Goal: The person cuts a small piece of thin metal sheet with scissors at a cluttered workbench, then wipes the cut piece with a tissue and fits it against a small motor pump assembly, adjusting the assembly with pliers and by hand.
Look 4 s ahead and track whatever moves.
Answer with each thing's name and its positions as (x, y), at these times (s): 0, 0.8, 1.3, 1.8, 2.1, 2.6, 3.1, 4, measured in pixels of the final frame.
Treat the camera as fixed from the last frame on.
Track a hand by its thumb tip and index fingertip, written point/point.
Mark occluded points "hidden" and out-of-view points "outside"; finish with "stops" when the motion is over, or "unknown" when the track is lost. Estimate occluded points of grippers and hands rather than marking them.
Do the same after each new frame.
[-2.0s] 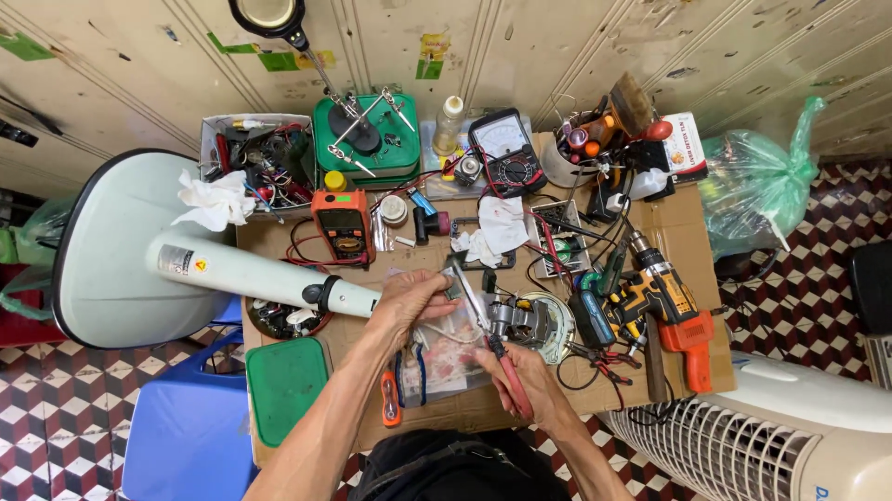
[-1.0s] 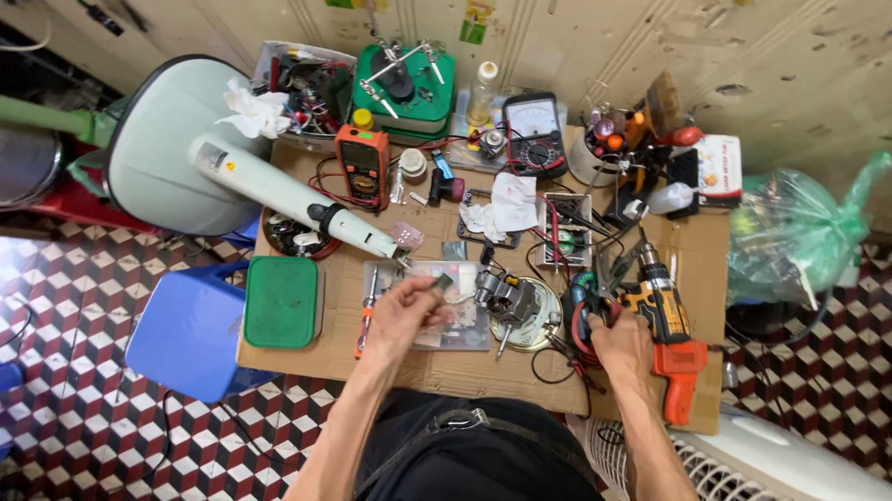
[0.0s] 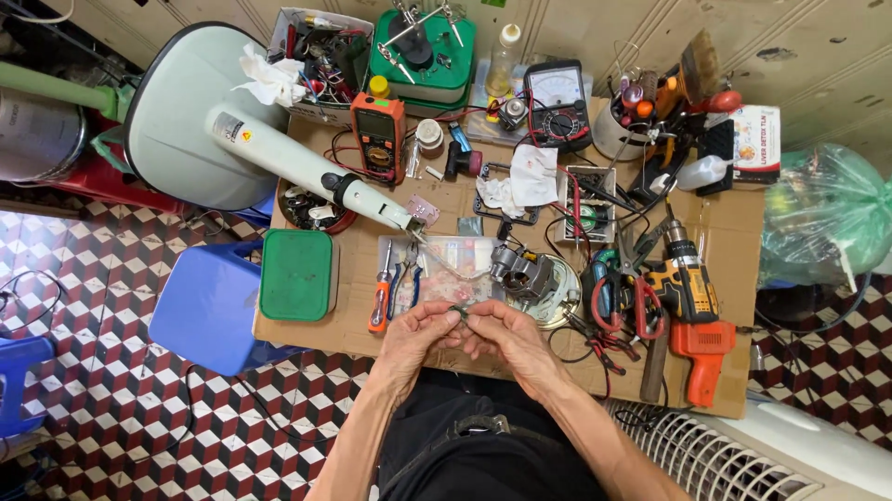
small gray-green sheet strip: (460, 310) (458, 244) (562, 254) (586, 282) (582, 302) (568, 292) (527, 300) (623, 352)
left hand: (451, 317)/(455, 309) (380, 222)/(392, 225) (421, 269)/(429, 275) (432, 172)/(425, 171) (467, 196)/(471, 192) (486, 271)/(486, 267) (391, 322)/(382, 310) (473, 322)/(471, 297)
right hand: (473, 320)/(465, 318) (461, 253)/(464, 244) (562, 262)/(566, 253) (587, 293)/(592, 285) (583, 311)/(586, 303) (567, 305)/(571, 296) (525, 306)/(527, 296) (625, 362)/(625, 352)

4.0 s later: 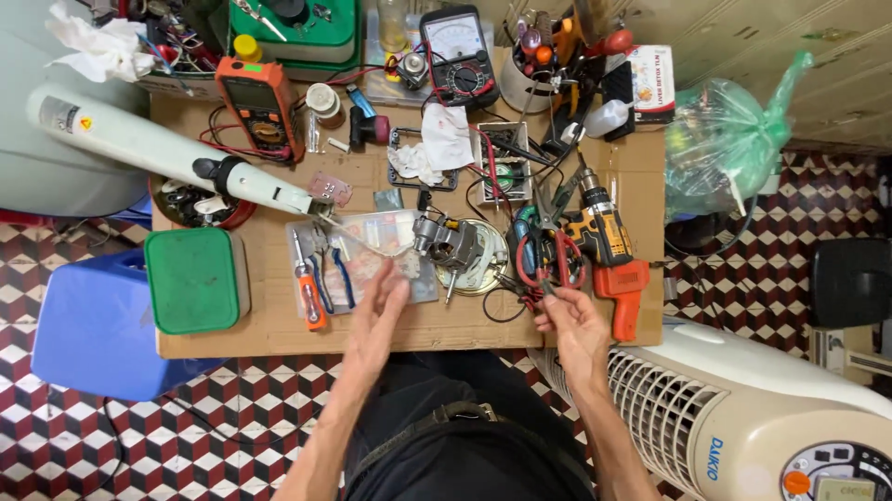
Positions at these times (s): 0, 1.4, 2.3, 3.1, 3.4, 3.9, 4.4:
small gray-green sheet strip: (546, 289) (490, 302) hidden hidden hidden hidden hidden
flat white tissue: (446, 135) (446, 135) (441, 131) (470, 122) (432, 204) (430, 236) (423, 241)
left hand: (388, 286)/(387, 260) (366, 246)/(414, 221) (257, 184)/(312, 184) (364, 158)/(397, 165) (343, 150)/(401, 157) (405, 207)/(417, 162) (404, 216)/(421, 160)
right hand: (549, 299)/(548, 289) (501, 294)/(492, 292) (447, 137)/(465, 124) (479, 117)/(479, 134) (437, 212)/(439, 196) (433, 265)/(429, 251) (438, 259)/(414, 229)

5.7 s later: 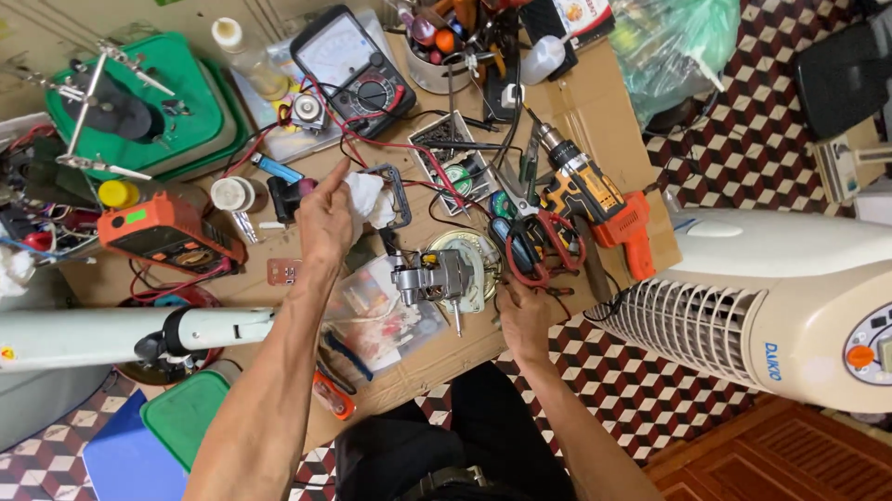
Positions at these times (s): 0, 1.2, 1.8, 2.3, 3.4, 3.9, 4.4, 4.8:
small gray-green sheet strip: hidden hidden hidden hidden hidden (402, 330) (396, 318) (421, 334)
flat white tissue: (365, 199) (358, 196) (294, 315) stops
white plastic fitting with brass link arm: hidden hidden (547, 315) (445, 323) (383, 382) (355, 392) (359, 406) (400, 396)
left hand: (342, 189)/(341, 163) (353, 170)/(326, 146) (463, 331)/(462, 305) (428, 337)/(446, 299) (399, 414)/(362, 364) (385, 399)/(357, 376) (387, 399)/(375, 388) (429, 375)/(429, 365)
right hand: (500, 286)/(503, 275) (490, 289)/(504, 276) (547, 309)/(544, 319) (456, 345)/(457, 323) (403, 348)/(408, 364) (407, 331)/(405, 345) (405, 311)/(398, 306) (397, 305)/(384, 297)

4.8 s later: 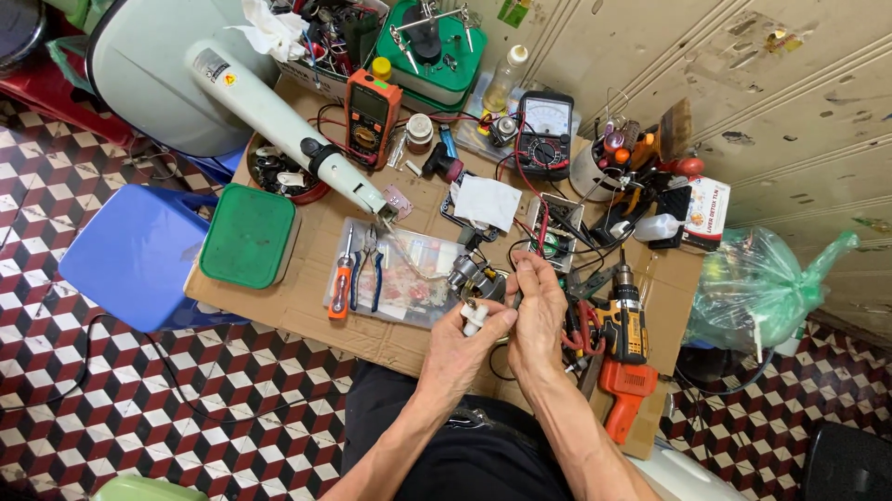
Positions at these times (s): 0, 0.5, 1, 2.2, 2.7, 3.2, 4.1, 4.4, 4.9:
small gray-green sheet strip: (514, 296) (511, 299) (496, 298) (489, 305) (490, 311) (488, 317) (489, 313) (483, 312) (480, 313)
left hand: (508, 316)/(507, 316) (502, 316)/(502, 317) (482, 321)/(477, 305) (478, 326)/(479, 302) (481, 333)/(486, 299) (479, 339)/(482, 304) (484, 341)/(484, 314) (483, 338)/(483, 320) (484, 335)/(481, 311)
right hand: (524, 263)/(514, 255) (519, 262)/(511, 252) (507, 300)/(498, 287) (509, 309)/(500, 295) (503, 318)/(493, 303) (492, 329)/(482, 311) (494, 317)/(481, 317) (491, 319)/(480, 315) (491, 311)/(482, 311)

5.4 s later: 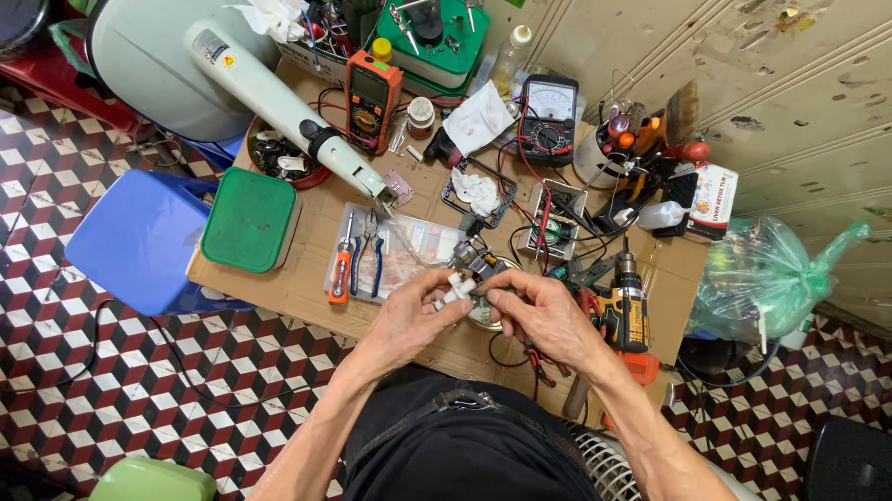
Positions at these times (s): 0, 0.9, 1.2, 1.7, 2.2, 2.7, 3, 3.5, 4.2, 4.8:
small gray-green sheet strip: (481, 295) (479, 299) (479, 295) (477, 291) (480, 294) (472, 286) (472, 283) (469, 285) (460, 289) (457, 284)
white plastic fitting with brass link arm: (459, 288) (440, 284) (442, 283) (445, 296) (459, 298) (460, 288) (460, 287) (459, 285) (440, 282) (431, 277)
left hand: (467, 309)/(466, 282) (459, 294)/(460, 288) (457, 293)/(462, 291) (435, 268)/(464, 288) (454, 279)/(468, 282) (453, 280)/(474, 271) (453, 278)/(477, 270) (449, 286)/(468, 278) (433, 279)/(445, 278) (419, 272)/(429, 276)
right hand: (493, 294)/(481, 296) (477, 311)/(471, 291) (487, 306)/(479, 291) (479, 302)/(470, 287) (476, 305)/(468, 289) (489, 283)/(480, 284) (486, 281)/(478, 284) (483, 279)/(475, 283) (468, 300)/(467, 296) (472, 293)/(470, 274)

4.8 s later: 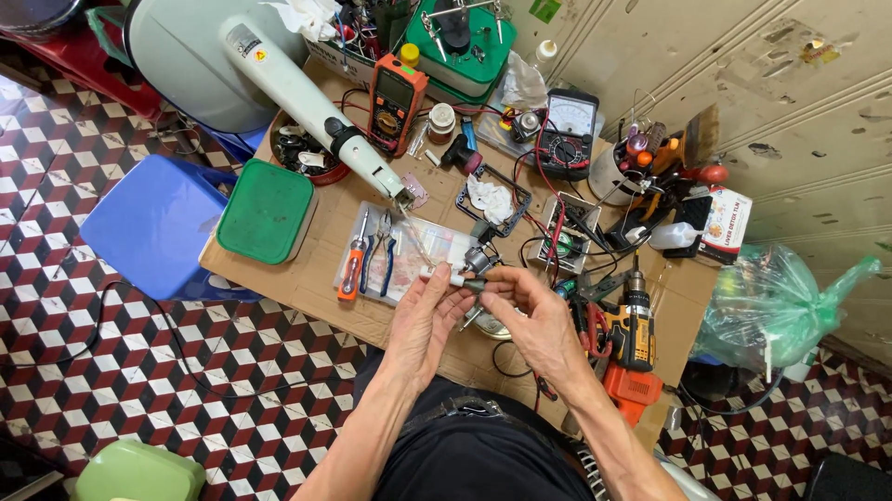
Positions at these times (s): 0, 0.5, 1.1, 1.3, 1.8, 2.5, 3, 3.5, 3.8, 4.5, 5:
small gray-green sheet strip: (475, 285) (475, 282) (477, 283) (478, 284) (403, 289) (397, 282) (407, 288) (421, 296) (422, 294) hidden hidden
white plastic fitting with brass link arm: (450, 277) (453, 275) (457, 275) (459, 277) (386, 282) (382, 278) (394, 285) (405, 291) (406, 288) (410, 287) (417, 291)
small metal motor assembly: (484, 260) (484, 260) (484, 260) (484, 260) (484, 260) (471, 262) (460, 275) (464, 269) (465, 265) (463, 259) (469, 251)
left hand: (439, 270)/(447, 275) (444, 270)/(457, 271) (445, 271)/(456, 274) (450, 275)/(460, 278) (371, 283)/(385, 282) (369, 279)/(379, 280) (383, 281)/(397, 283) (393, 286)/(408, 290) (395, 284)/(409, 288) (404, 285)/(407, 281) (408, 285)/(414, 290)
right hand: (490, 295)/(488, 277) (484, 295)/(479, 280) (488, 291)/(481, 282) (489, 291)/(482, 286) (545, 304)/(556, 285) (482, 308)/(503, 260) (481, 304)/(508, 281) (473, 293)/(505, 271) (472, 291)/(503, 270) (465, 285)/(503, 268) (466, 287)/(525, 254)

